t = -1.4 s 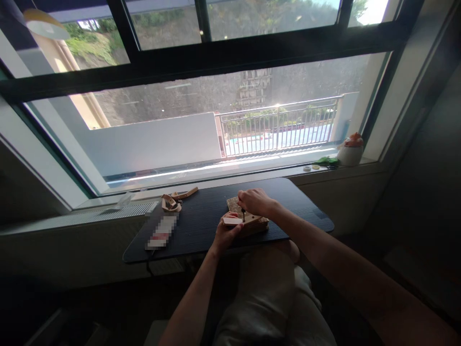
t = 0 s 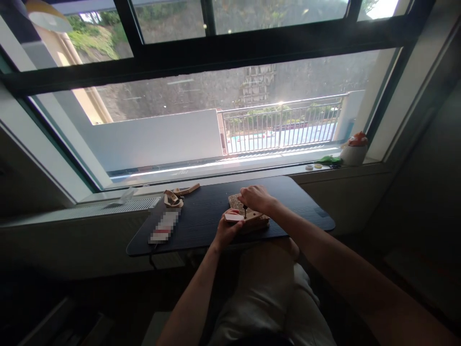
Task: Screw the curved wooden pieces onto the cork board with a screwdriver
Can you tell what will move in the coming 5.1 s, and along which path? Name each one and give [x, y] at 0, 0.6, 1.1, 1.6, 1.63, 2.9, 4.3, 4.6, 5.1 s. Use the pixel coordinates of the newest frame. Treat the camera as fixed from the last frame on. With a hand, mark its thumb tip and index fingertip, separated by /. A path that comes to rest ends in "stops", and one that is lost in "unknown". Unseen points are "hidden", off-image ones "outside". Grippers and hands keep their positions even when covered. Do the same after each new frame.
black-handled screwdriver: [245, 208] [245, 207] [244, 208] [243, 208] [244, 208] [245, 207] [244, 207] [244, 208] [263, 194]
left hand: [243, 221]/[240, 217] [243, 221]/[240, 217] [243, 222]/[240, 215] [243, 221]/[240, 215] [243, 221]/[240, 215] [243, 221]/[240, 216] [243, 221]/[240, 216] [243, 221]/[240, 214] [245, 232]/[243, 220]
right hand: [238, 197]/[244, 197] [238, 198]/[244, 196] [236, 197]/[240, 197] [239, 200]/[239, 199] [239, 200]/[240, 198] [239, 198]/[243, 198] [235, 196]/[242, 196] [238, 200]/[240, 199] [265, 187]/[263, 195]

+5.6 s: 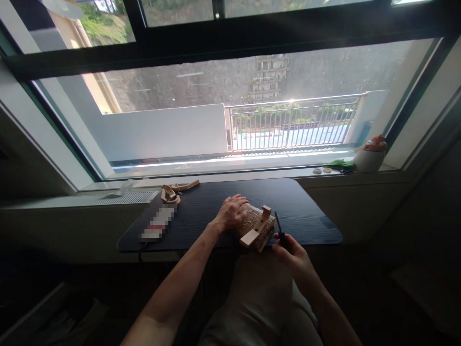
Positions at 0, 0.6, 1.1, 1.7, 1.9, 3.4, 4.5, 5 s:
black-handled screwdriver: [281, 234] [277, 271] [278, 275] [306, 230] [286, 215] [264, 218] [254, 214] [258, 225]
rectangular cork board: [250, 223] [257, 233] [258, 234] [242, 223] [235, 212] stops
curved wooden piece with two holes: [259, 228] [270, 236] [271, 237] [255, 228] [239, 217] [234, 216] [237, 214] [235, 220]
left hand: [246, 215]/[250, 205] [255, 225]/[250, 214] [254, 225]/[247, 215] [240, 241]/[249, 225] [226, 226]/[232, 217] [194, 181]/[191, 178] [229, 223]/[234, 220] [216, 212]/[218, 209]
right hand: [274, 245]/[273, 237] [270, 257]/[270, 249] [272, 260]/[275, 249] [289, 221]/[285, 214] [275, 208]/[272, 203] [255, 211]/[252, 210] [250, 210]/[242, 200] [253, 215]/[247, 208]

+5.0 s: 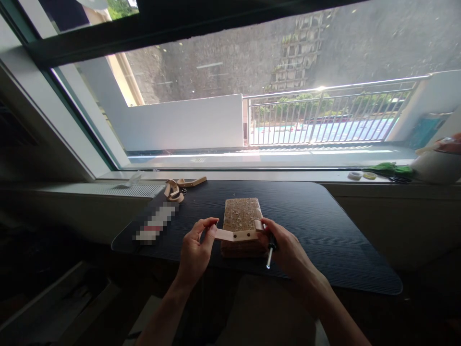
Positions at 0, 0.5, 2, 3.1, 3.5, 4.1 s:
black-handled screwdriver: [271, 250] [285, 247] [297, 242] [270, 227] [258, 225] [255, 226]
curved wooden piece with two holes: [241, 235] [247, 236] [250, 237] stops
left hand: [215, 227]/[218, 221] [242, 235]/[245, 237] [254, 233]/[256, 236] [252, 235]/[253, 228] [255, 235]/[252, 237] [255, 234]/[252, 236]
right hand: [264, 234]/[257, 222] [274, 238]/[268, 219] [289, 236]/[282, 229] [278, 230]/[277, 229] [263, 222]/[261, 223] [259, 225]/[260, 225]

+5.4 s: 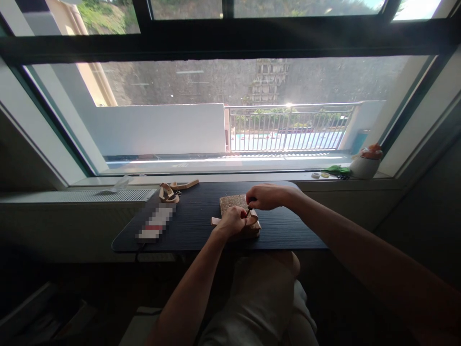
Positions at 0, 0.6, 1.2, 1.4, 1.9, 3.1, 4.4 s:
right hand: [252, 206]/[250, 208] [253, 204]/[251, 207] [253, 207]/[249, 208] [254, 207]/[248, 208] [246, 202]/[249, 201] [246, 204]/[244, 198] [247, 197]/[245, 197]

